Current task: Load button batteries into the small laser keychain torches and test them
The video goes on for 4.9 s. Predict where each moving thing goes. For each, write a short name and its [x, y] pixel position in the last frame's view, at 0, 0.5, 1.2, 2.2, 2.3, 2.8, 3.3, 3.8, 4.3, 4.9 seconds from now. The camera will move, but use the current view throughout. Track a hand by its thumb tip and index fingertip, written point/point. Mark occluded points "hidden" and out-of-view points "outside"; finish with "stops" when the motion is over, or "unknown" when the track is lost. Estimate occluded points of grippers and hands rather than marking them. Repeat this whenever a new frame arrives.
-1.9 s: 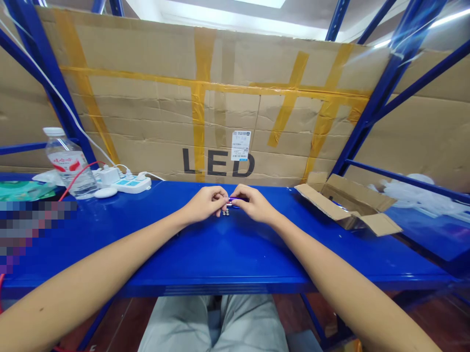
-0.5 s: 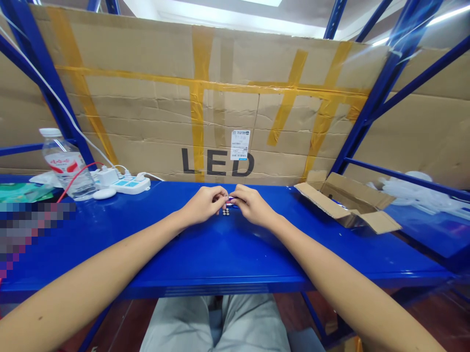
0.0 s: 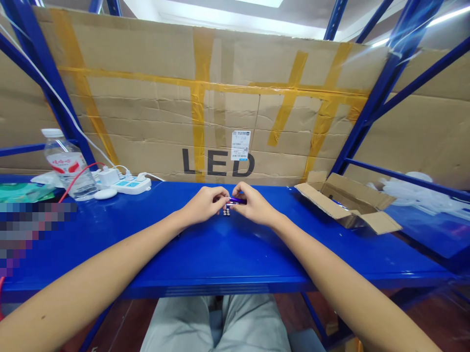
blue laser keychain torch: [235, 199] [234, 200] [232, 199] [229, 194] [229, 194] [227, 192] [226, 192] [230, 196] [226, 193] [230, 196]
left hand: [228, 200]/[229, 203] [230, 202]/[229, 205] [230, 200]/[229, 201] [231, 207]/[228, 183] [231, 207]/[227, 182] [232, 205]/[226, 181] [233, 204]/[224, 184] [235, 210]/[232, 188] [233, 202]/[230, 187] [230, 201]/[234, 187]
right hand: [231, 205]/[233, 198] [231, 204]/[236, 203] [229, 202]/[232, 201] [249, 184]/[253, 189] [257, 195]/[263, 198] [258, 214]/[261, 208] [254, 214]/[258, 214] [237, 197]/[241, 198] [234, 195]/[239, 197] [239, 195]/[240, 200]

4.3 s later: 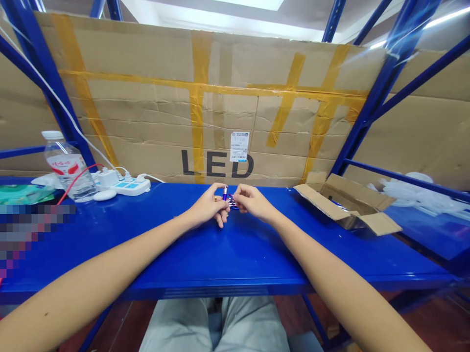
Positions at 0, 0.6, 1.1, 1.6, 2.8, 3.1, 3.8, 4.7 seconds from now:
blue laser keychain torch: [225, 195] [229, 197] [231, 199] [231, 198] [238, 194] [238, 193] [237, 196] [237, 198]
left hand: [231, 203]/[229, 188] [229, 202]/[232, 188] [228, 204]/[235, 196] [226, 200]/[232, 197] [208, 173]/[221, 181] stops
right hand: [233, 196]/[238, 198] [238, 196]/[239, 201] [239, 197]/[237, 201] [241, 199]/[238, 202] [236, 199]/[235, 199] [238, 195]/[240, 203] [235, 198]/[240, 207] [235, 200]/[241, 209]

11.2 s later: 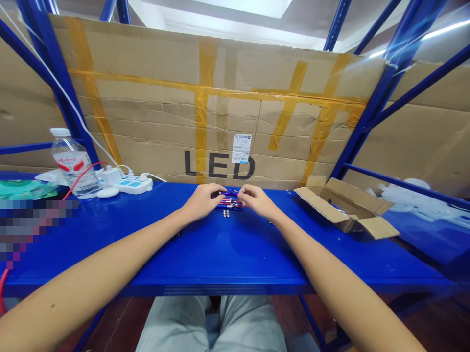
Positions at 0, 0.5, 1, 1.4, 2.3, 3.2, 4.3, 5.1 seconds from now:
green laser keychain torch: hidden hidden hidden hidden [180, 227] [180, 227] [187, 221] [245, 190]
left hand: [223, 195]/[228, 193] [225, 194]/[228, 191] [223, 194]/[225, 191] [219, 192]/[224, 190] [219, 197]/[222, 198] [197, 198]/[201, 198] [190, 215]/[189, 211] [229, 220]/[226, 219]
right hand: [236, 195]/[241, 197] [236, 197]/[239, 198] [239, 191]/[242, 195] [239, 191]/[240, 196] [235, 197]/[234, 201] [233, 196]/[224, 195] [202, 233]/[183, 232] [249, 194]/[244, 190]

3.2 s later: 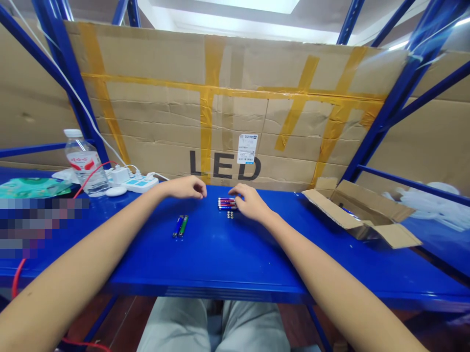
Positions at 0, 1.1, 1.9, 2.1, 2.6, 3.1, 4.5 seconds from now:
green laser keychain torch: [184, 225] [190, 221] [250, 192] [244, 197] [244, 197] [242, 199] [239, 209]
left hand: [201, 198]/[205, 198] [194, 215]/[193, 211] [232, 222]/[230, 221] [228, 216]/[231, 218] [226, 219]/[231, 222] [222, 217]/[231, 216] [206, 213]/[209, 216]
right hand: [238, 198]/[228, 196] [205, 234]/[186, 233] [254, 196]/[249, 192] [250, 200]/[243, 197] [249, 200]/[243, 198] [248, 200]/[239, 198] [241, 216]/[240, 205]

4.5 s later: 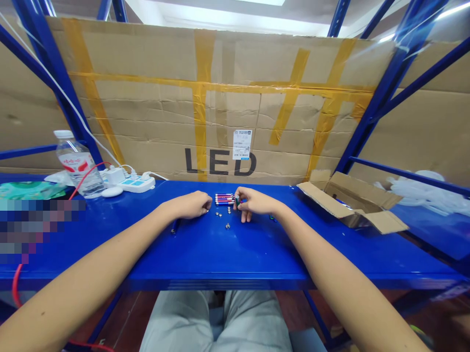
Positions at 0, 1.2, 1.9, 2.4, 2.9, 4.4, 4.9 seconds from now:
left hand: [203, 209]/[206, 212] [230, 205]/[237, 205] [222, 205]/[227, 203] [215, 214]/[218, 216] [213, 216]/[212, 219] [222, 206]/[225, 204] [218, 214]/[221, 218]

